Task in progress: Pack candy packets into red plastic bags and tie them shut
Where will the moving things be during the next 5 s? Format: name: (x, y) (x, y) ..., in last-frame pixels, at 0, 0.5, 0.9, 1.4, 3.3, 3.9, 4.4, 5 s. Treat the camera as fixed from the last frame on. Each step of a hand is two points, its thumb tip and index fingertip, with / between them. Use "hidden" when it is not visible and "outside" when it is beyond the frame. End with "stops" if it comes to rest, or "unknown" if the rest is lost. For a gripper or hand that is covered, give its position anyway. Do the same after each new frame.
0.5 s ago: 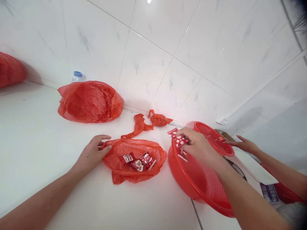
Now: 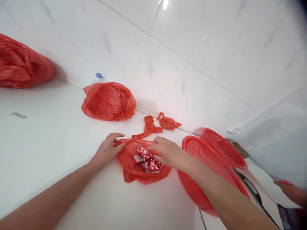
red plastic bag: (143, 162) (146, 161) (147, 163) (155, 158) (148, 165) (146, 141) stops
bunch of red candy packets: (148, 163) (148, 163) (148, 163) (156, 159) hidden hidden hidden hidden
bunch of red candy packets: (145, 153) (147, 153) (147, 153) (153, 152) hidden hidden hidden hidden
left hand: (124, 143)/(124, 137) (124, 143)/(123, 137) (123, 147)/(119, 141) (139, 120)/(136, 123) (143, 157)/(143, 161) (131, 132)/(134, 131) (136, 139)/(140, 134) (135, 133)/(141, 132)
right hand: (158, 155)/(149, 151) (178, 180)/(170, 164) (173, 156)/(174, 148) (185, 154)/(184, 142) (157, 161)/(155, 160) (164, 145)/(158, 141) (155, 150)/(153, 149) (165, 142)/(160, 134)

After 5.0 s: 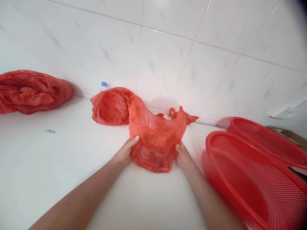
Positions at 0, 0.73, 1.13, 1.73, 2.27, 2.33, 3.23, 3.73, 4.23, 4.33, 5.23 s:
red plastic bag: (155, 141) (152, 146) (154, 156) (153, 157) (158, 168) (159, 164) (162, 168) (164, 169) (167, 167) (166, 168) (162, 173)
left hand: (141, 136)/(148, 133) (140, 134)/(141, 131) (146, 140)/(152, 135) (144, 139)/(146, 134) (153, 145)/(147, 133) (153, 146)/(144, 129) (153, 148)/(149, 132) (146, 146)/(150, 147) (152, 149)/(155, 148) (151, 148)/(154, 141) (154, 148)/(154, 151)
right hand: (176, 143)/(170, 133) (173, 132)/(167, 130) (170, 130)/(165, 130) (168, 131)/(167, 142) unknown

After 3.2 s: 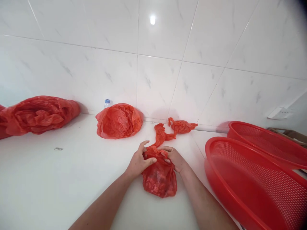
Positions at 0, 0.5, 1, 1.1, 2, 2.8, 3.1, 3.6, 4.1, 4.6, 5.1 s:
red plastic bag: (160, 174) (161, 174) (164, 174) (163, 174) (160, 178) (168, 170) (170, 175) (164, 183) (38, 168) (64, 148) (64, 148)
red plastic bag: (161, 135) (161, 135) (161, 135) (161, 135) (161, 135) (161, 135) (161, 135) (161, 135) (161, 135) (159, 141) (168, 136)
left hand: (154, 158)/(150, 143) (148, 156)/(152, 158) (154, 160)/(157, 159) (153, 159)/(156, 151) (156, 159)/(156, 161) (159, 181)/(163, 182) (168, 203)/(173, 192) (154, 189)/(156, 186) (62, 178)/(40, 168) (109, 165)/(108, 150) (145, 146)/(147, 146)
right hand: (159, 152)/(157, 151) (159, 159)/(155, 148) (162, 152)/(157, 149) (160, 152)/(157, 149) (161, 155)/(157, 151) (180, 147)/(178, 144) (177, 146)/(175, 146) (165, 153)/(163, 150) (164, 147)/(163, 138) (165, 146)/(161, 146) (171, 145)/(166, 142)

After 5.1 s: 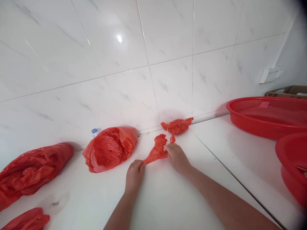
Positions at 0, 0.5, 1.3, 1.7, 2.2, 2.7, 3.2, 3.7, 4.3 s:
red plastic bag: (159, 149) (150, 151) (166, 163) (156, 160) (159, 162) (156, 167) (153, 172) (152, 166) (158, 166)
left hand: (144, 166)/(147, 164) (132, 163)/(132, 163) (156, 180)/(156, 172) (137, 164)/(137, 163) (138, 166)/(139, 165) (158, 180)/(162, 178) (157, 175)/(162, 172) (137, 172)/(139, 160) (165, 183)/(168, 173)
right hand: (171, 154)/(165, 153) (167, 154)/(164, 147) (175, 141)/(174, 143) (168, 148)/(165, 147) (161, 158)/(161, 162) unknown

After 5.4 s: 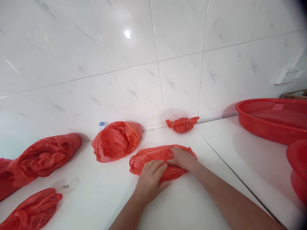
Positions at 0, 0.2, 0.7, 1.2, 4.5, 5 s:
red plastic bag: (161, 161) (161, 162) (155, 159) (153, 160) (161, 164) (160, 164)
red plastic colander basket: (298, 169) (298, 169) (298, 169) hidden (247, 187) (247, 187)
left hand: (168, 180)/(168, 167) (168, 179)/(173, 175) (163, 173)/(167, 169) (166, 176)/(167, 169) (166, 181)/(174, 180) (166, 181)/(173, 178)
right hand: (169, 163)/(170, 156) (168, 160)/(170, 153) (205, 181)/(196, 165) outside unknown

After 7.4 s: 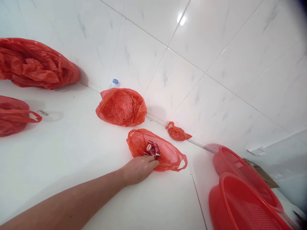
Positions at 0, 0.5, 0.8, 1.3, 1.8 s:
bunch of red candy packets: hidden hidden hidden (166, 156) (158, 152)
left hand: (152, 168)/(157, 166) (151, 166)/(157, 160) (151, 167)/(155, 163) (150, 168)/(153, 167) (150, 165)/(155, 161)

